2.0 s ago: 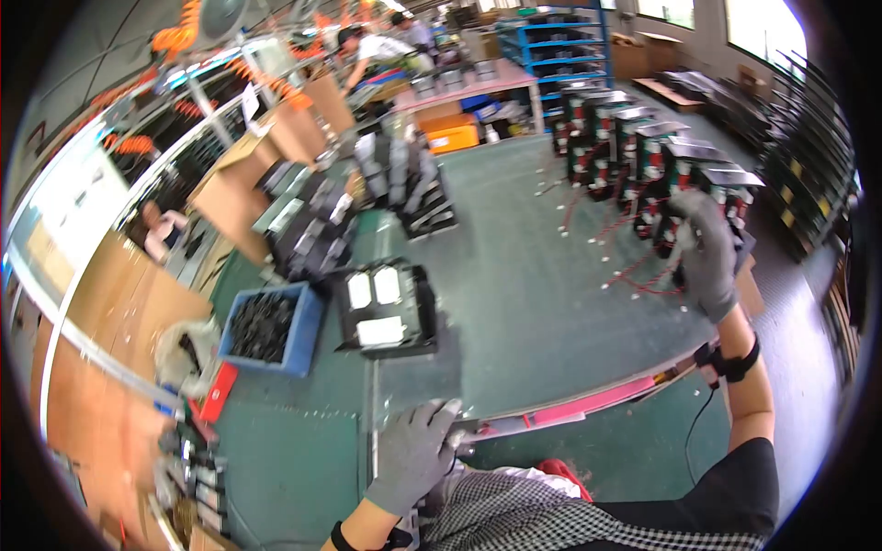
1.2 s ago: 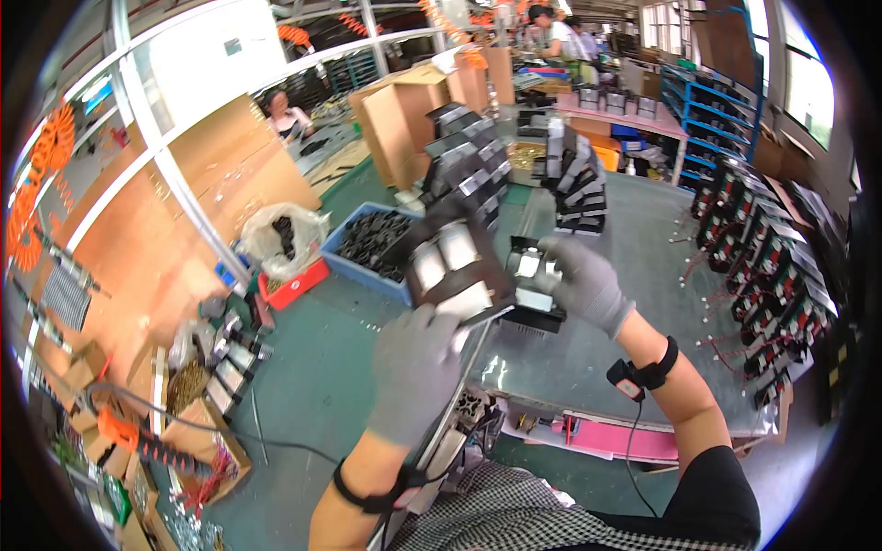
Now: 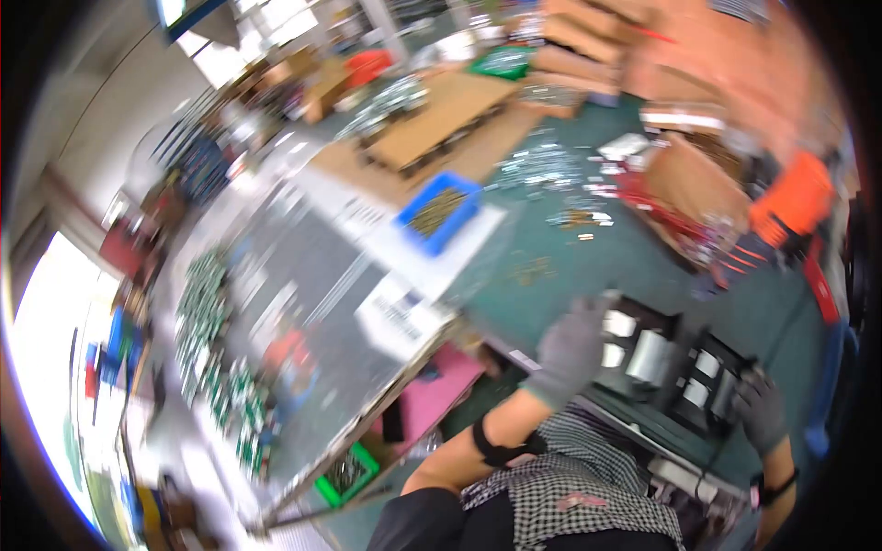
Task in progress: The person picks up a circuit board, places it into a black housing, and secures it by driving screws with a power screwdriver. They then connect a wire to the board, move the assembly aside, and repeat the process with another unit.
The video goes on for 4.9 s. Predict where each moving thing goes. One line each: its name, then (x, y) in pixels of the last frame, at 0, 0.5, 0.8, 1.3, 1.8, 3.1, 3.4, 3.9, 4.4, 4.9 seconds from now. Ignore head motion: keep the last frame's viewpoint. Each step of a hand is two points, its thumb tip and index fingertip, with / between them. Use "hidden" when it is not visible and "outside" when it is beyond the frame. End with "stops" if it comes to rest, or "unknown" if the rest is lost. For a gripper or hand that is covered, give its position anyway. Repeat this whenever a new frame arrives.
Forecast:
green circuit board with red capacitors: hidden hidden hidden hidden hidden (466, 416) (613, 377) (648, 336) (629, 341) (630, 343)
bunch of green circuit boards: (245, 393) (245, 393) (234, 398) (261, 389) (326, 336) (334, 315) stops
left hand: (600, 331)/(605, 293) (221, 396)/(216, 395) (201, 393)/(196, 391) (236, 371)/(228, 365) (305, 307)/(294, 307) (433, 381)/(516, 357) (568, 364)/(576, 313) (677, 316)/(681, 270) (520, 296)/(512, 274) (416, 329)/(394, 264)
right hand: (741, 410)/(739, 401) (714, 379)/(701, 365) (606, 386)/(583, 375) (515, 389)/(483, 379) (363, 425)/(340, 411) (529, 444)/(513, 426) (638, 433)/(647, 421) (648, 386)/(657, 370) (635, 377)/(644, 366) (654, 366)/(666, 348)

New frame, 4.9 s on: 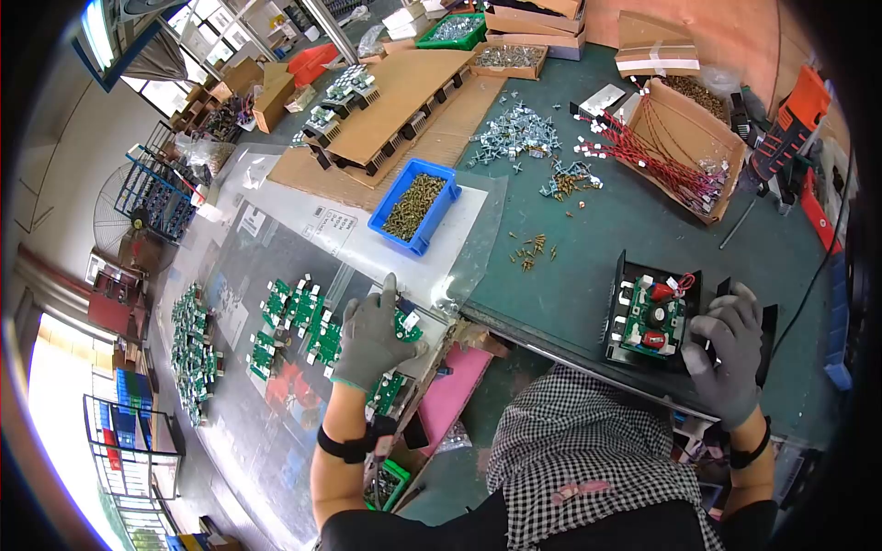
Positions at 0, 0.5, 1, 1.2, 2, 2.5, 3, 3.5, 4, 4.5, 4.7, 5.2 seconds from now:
green circuit board with red capacitors: (394, 325) (384, 283) (394, 285) (375, 262) (589, 368) (741, 412) (770, 366) (746, 339) stops
orange power screwdriver: (790, 127) (790, 127) (790, 127) (790, 127) (790, 127) (790, 127) (790, 127) (790, 127) (790, 127) (786, 109) (795, 105) hidden
left hand: (418, 340)/(380, 274) (418, 290)/(358, 243) (425, 293)/(359, 243) (389, 249)/(335, 238) (600, 368)/(575, 263) (737, 421)/(760, 314) (771, 430)/(787, 414) (656, 357)/(645, 337) (629, 347)/(610, 293) (578, 194)/(568, 179) (575, 207)/(569, 198) (578, 186)/(575, 177)
right hand: (688, 346)/(700, 326) (636, 399)/(645, 382) (424, 371)/(418, 360) (406, 394)/(408, 386) (651, 393)/(666, 369) (765, 401)/(776, 380) (779, 376)/(785, 359) (767, 321)/(767, 312) (790, 240)/(807, 180) (743, 166)/(741, 97) (740, 157)/(730, 119) unknown

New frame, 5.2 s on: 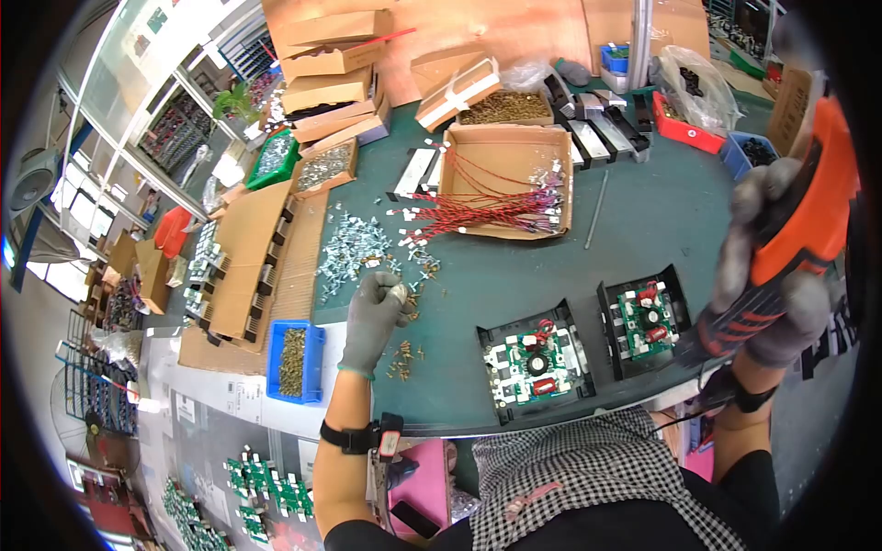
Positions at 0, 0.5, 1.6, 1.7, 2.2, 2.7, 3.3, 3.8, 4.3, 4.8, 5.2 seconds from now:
orange power screwdriver: (786, 241) (753, 277) (791, 200) (781, 201) (767, 192) (764, 198) (782, 201) (786, 208) (798, 203) (732, 205) (730, 203)
left hand: (406, 291)/(403, 280) (551, 380)/(533, 362) (666, 360)/(638, 269) (665, 360)/(642, 268) (650, 356)/(645, 273) (655, 353)/(643, 280) (441, 295)/(437, 286) (601, 330)/(611, 290) (611, 332)/(617, 293) (641, 382)/(652, 346) (638, 374)/(652, 344)
right hand: (793, 268)/(750, 158) (774, 357)/(763, 145) (744, 221)/(759, 166) (732, 221)/(747, 169) (717, 218)/(733, 173) (719, 223)/(728, 175) (768, 221)/(752, 148) (802, 248)/(777, 135) (769, 251)/(775, 149) (669, 243)/(691, 181) (665, 240)/(685, 179)

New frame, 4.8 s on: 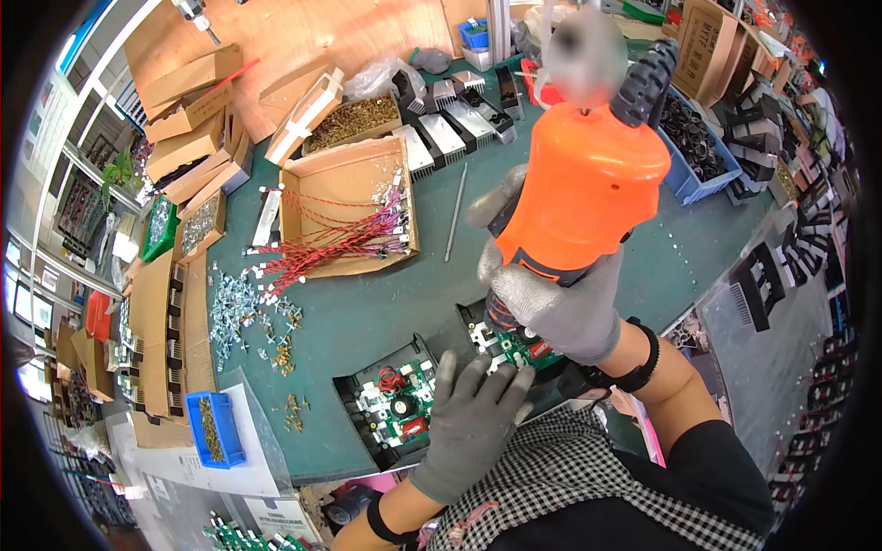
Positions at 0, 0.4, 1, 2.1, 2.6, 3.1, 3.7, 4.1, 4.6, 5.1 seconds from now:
orange power screwdriver: (568, 214) (563, 214) (516, 205) (368, 318) (342, 336) (415, 315) (461, 333) (455, 277) (447, 279) (411, 282)
small brass screw: hidden hidden hidden hidden (332, 389) (351, 385) (330, 408) hidden hidden hidden
left hand: (525, 407)/(527, 370) (520, 400)/(528, 366) (517, 404)/(520, 372) (299, 374)/(286, 350) (340, 399)/(310, 354) (353, 390)/(318, 352) (361, 404)/(338, 360) (419, 458)/(360, 366) (419, 435)/(370, 365) (422, 434)/(375, 368)
right hand: (493, 272)/(509, 182) (483, 271)/(495, 184) (461, 271)/(459, 199) (332, 387)/(325, 173) (328, 408)/(284, 218) (351, 384)/(341, 191) (364, 380)/(373, 188) (383, 348)/(376, 248) (374, 349)/(360, 260) (360, 342)/(341, 270)

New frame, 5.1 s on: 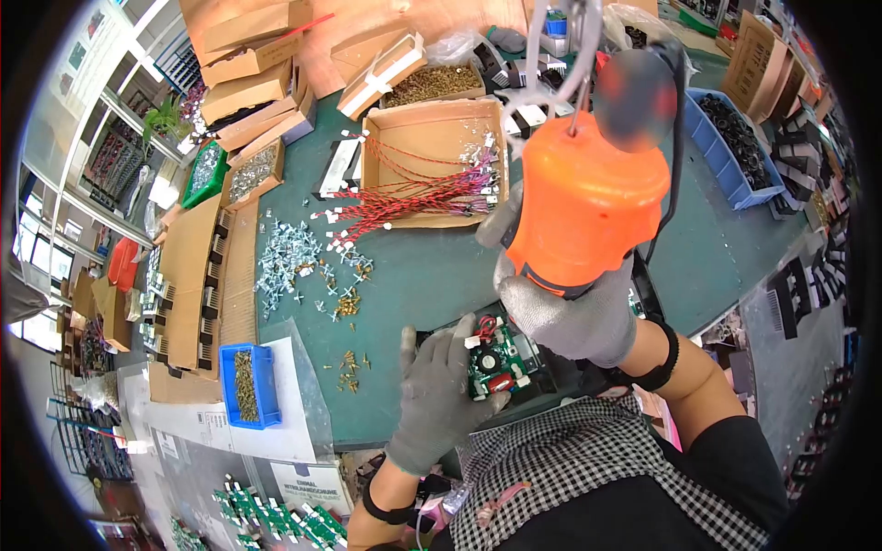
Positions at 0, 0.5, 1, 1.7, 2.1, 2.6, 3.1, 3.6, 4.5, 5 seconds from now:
orange power screwdriver: (582, 214) (642, 192) (598, 223) (580, 210) (457, 235) (396, 256) (627, 211) (767, 206) (807, 172) (807, 154)
left hand: (503, 396)/(469, 322) (357, 328)/(342, 323) (432, 368)/(411, 344) (443, 374)/(405, 343) (487, 392)/(441, 329) (482, 382)/(454, 332) (348, 323)/(345, 317) (480, 326)/(469, 315) (518, 244)/(512, 229) (430, 155)/(425, 153)
right hand: (505, 276)/(516, 192) (563, 256)/(568, 120) (494, 294)/(501, 139) (443, 308)/(442, 180) (389, 314)/(385, 230) (355, 346)/(349, 257) (497, 318)/(512, 143) (785, 257)/(747, 80) (795, 194)/(769, 90) (806, 169)/(790, 100)

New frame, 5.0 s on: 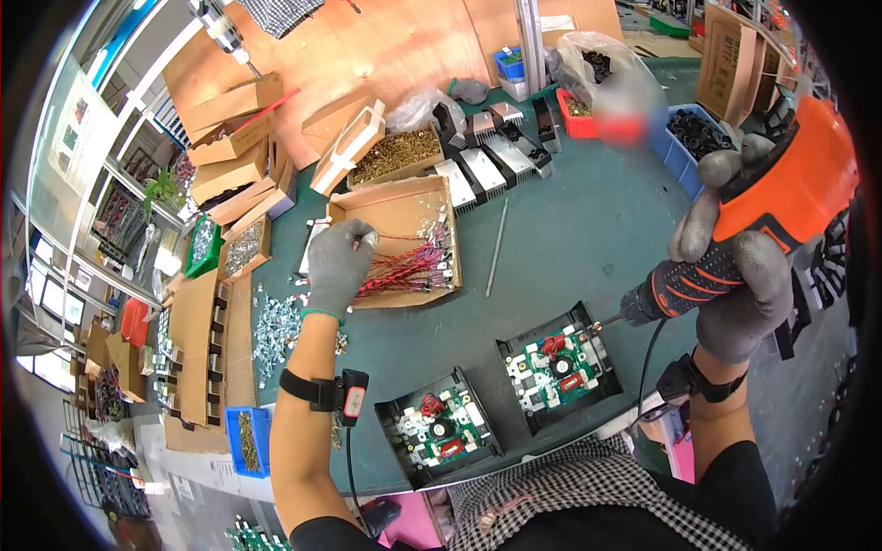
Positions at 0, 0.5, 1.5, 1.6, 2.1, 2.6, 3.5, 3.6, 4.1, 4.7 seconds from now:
orange power screwdriver: (758, 214) (767, 214) (715, 280) (709, 280) (693, 290) (694, 294) (620, 399) (612, 419) (642, 389) (720, 269)
small brass screw: (595, 326) (610, 337) hidden hidden hidden hidden hidden hidden hidden hidden
left hand: (380, 242)/(377, 240) (387, 234)/(386, 231) (388, 300)/(387, 293) (389, 300)/(388, 289) (554, 413)/(556, 396) (373, 370)/(369, 357) (344, 408)/(339, 397) (379, 411)/(374, 393) (458, 421)/(457, 384) (422, 315)/(422, 289)
right hand: (749, 245)/(739, 134) (736, 265)/(725, 145) (652, 327)/(675, 236) (651, 327)/(673, 239) (624, 345)/(640, 271) (639, 333)/(658, 257) (634, 454)/(631, 214) (632, 486)/(652, 225) (618, 465)/(631, 225) (663, 333)/(672, 163)

